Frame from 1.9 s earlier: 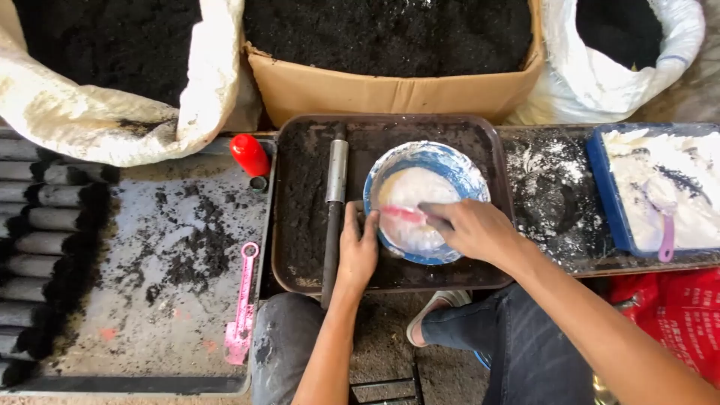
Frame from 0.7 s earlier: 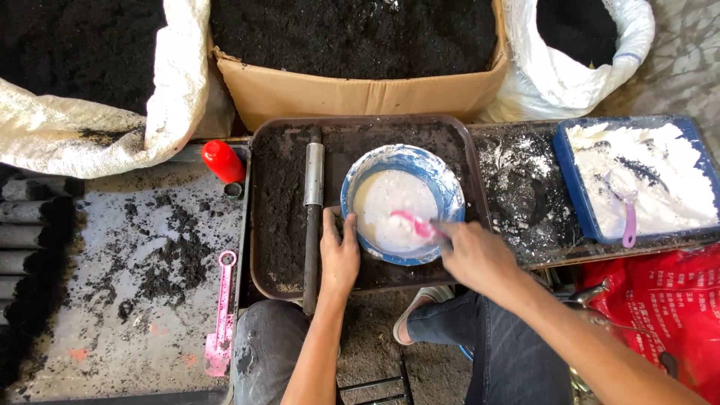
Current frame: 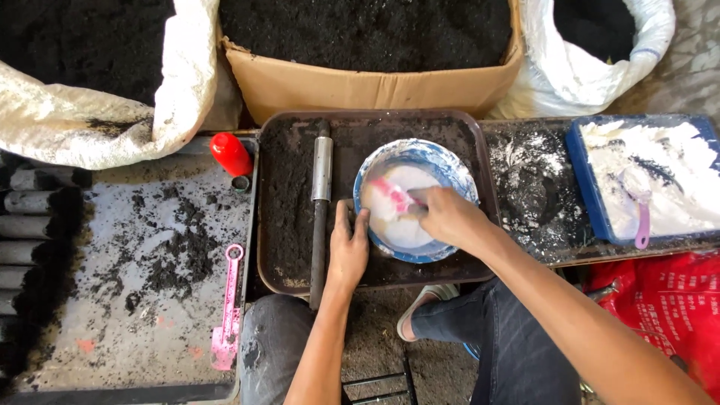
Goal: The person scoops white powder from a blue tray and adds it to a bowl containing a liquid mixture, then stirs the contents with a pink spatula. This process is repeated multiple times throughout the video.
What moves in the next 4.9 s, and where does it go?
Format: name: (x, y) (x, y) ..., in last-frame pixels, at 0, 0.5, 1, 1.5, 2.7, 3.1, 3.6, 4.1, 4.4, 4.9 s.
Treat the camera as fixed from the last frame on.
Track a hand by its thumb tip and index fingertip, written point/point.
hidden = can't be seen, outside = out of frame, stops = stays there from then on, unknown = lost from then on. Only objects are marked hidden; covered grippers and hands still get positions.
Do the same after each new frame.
pink spatula: (399, 200) (398, 175) (450, 208) (407, 195) (402, 222) (436, 164) (417, 227) (396, 191) (422, 233) (429, 189)
left hand: (366, 208)/(345, 201) (365, 210)/(338, 205) (360, 213)/(339, 207) (363, 213)/(345, 206) (362, 207)/(358, 208) (363, 209)/(362, 211) stops
right hand: (413, 215)/(407, 208) (429, 167)/(410, 166) (476, 213)/(465, 210) (432, 209)/(417, 207) (427, 224)/(419, 220) (464, 186)/(456, 184) (447, 236)/(438, 229) (415, 207)/(409, 205) (454, 232)/(439, 229) (447, 212)/(436, 201)

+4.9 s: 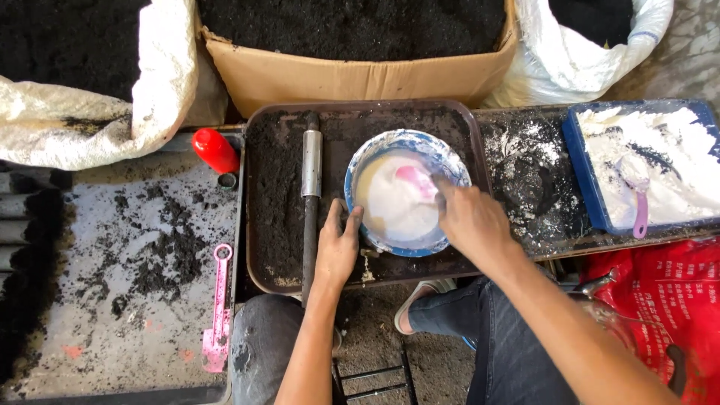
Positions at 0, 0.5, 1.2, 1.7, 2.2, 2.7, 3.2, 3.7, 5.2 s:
pink spatula: (421, 182) (438, 172) (445, 176) (399, 189) (404, 153) (430, 210) (428, 160) (413, 189) (409, 212)
left hand: (356, 207)/(351, 211) (373, 212)/(345, 204) (380, 208)/(346, 200) (376, 208)/(344, 200) (373, 210)/(343, 200) (371, 206)/(355, 204) (370, 209)/(362, 213) stops
right hand: (439, 207)/(428, 195) (456, 194)/(453, 175) (476, 194)/(460, 174) (420, 202)/(410, 197) (443, 150)/(412, 133) (459, 219)/(445, 217) (448, 184)/(441, 178) (449, 197)/(431, 188) (438, 223)/(428, 218)

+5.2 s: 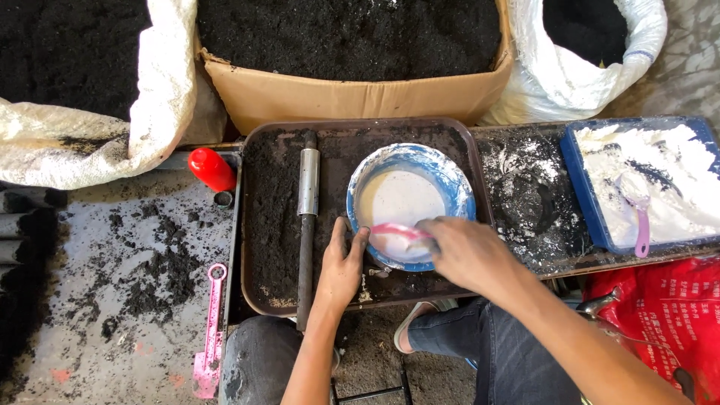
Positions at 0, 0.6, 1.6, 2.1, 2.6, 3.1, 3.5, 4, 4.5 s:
pink spatula: (405, 233) (399, 222) (434, 237) stops
purple plastic scoop: (641, 211) (641, 211) (694, 208) outside (681, 234) (644, 222) (631, 233) (633, 230) (654, 221)
right hand: (434, 246)/(424, 239) (425, 238)/(419, 230) (703, 233)/(710, 234) outside (713, 249)/(696, 252) (675, 229)/(658, 242) (659, 241)/(646, 254) (668, 250)/(649, 252) (699, 249)/(689, 262)

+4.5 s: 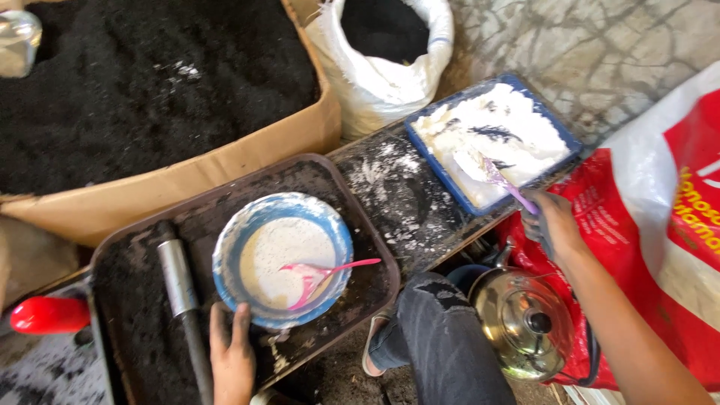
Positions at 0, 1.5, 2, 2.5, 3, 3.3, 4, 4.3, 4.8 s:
purple plastic scoop: (495, 179) (489, 147) (463, 166) (474, 165) (428, 185) (309, 241) (428, 177) (515, 176) (496, 200)
left hand: (243, 310)/(239, 310) (238, 307)/(243, 314) (240, 296)/(240, 297) (246, 294)/(238, 291) (240, 308)/(245, 306) (241, 309)/(246, 309) (236, 311)/(235, 312) (235, 313)/(215, 308) (235, 314)/(216, 307)
right hand: (527, 193)/(525, 206) (506, 159)/(509, 163) (493, 160)/(487, 170) (507, 171)/(496, 181) (461, 199)/(461, 216) (348, 250)/(346, 256) (466, 208)/(455, 195) (528, 185)/(547, 192) (312, 289)/(325, 262)

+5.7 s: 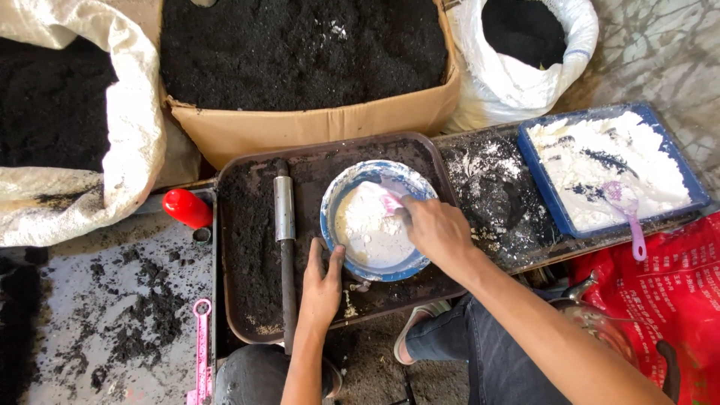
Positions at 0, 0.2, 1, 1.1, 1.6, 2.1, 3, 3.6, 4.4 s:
pink spatula: (393, 202) (377, 231) (391, 241) (387, 239) (394, 218) (409, 194) (393, 196) (391, 254) (368, 212)
left hand: (340, 248)/(318, 243) (340, 248)/(316, 243) (338, 245)/(314, 242) (339, 246)/(317, 242) (335, 247)/(330, 253) (338, 250)/(330, 253) (340, 247)/(320, 244) (336, 247)/(326, 245) (343, 247)/(313, 240)
right hand: (410, 214)/(403, 212) (402, 241)/(393, 236) (421, 258)/(399, 241) (424, 260)/(400, 242) (415, 240)/(399, 220) (442, 223)/(421, 205) (416, 222)/(403, 208) (434, 273)/(406, 255) (398, 227)/(385, 219)

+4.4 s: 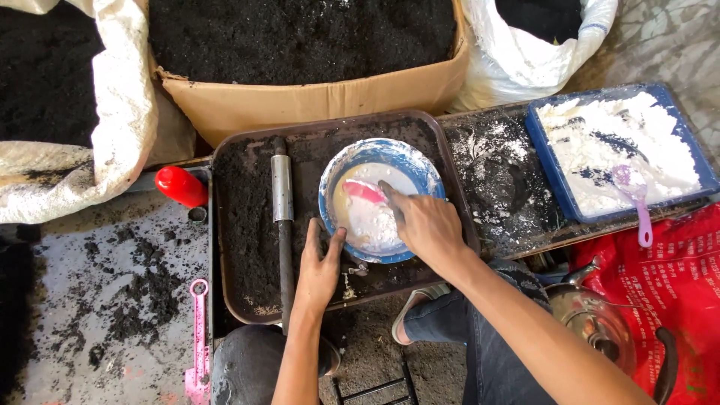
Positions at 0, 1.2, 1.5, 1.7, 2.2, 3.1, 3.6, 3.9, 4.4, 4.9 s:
pink spatula: (369, 194) (400, 174) (381, 220) (390, 235) (353, 209) (380, 221) (399, 169) (390, 200) (382, 207) (363, 231)
left hand: (342, 229)/(311, 221) (348, 228)/(320, 225) (346, 226)/(321, 226) (342, 232)/(331, 228) (345, 228)/(318, 224) (342, 228)/(319, 228) (349, 224)/(320, 227) (383, 239)/(345, 233) (352, 234)/(336, 224) (348, 240)/(324, 216)
right hand: (400, 209)/(387, 200) (426, 204)/(411, 182) (417, 252)/(397, 223) (431, 262)/(407, 236) (393, 233)/(370, 208) (421, 247)/(395, 228) (433, 188)/(412, 168) (427, 229)/(408, 207) (424, 220)/(403, 204) (406, 251)/(386, 236)

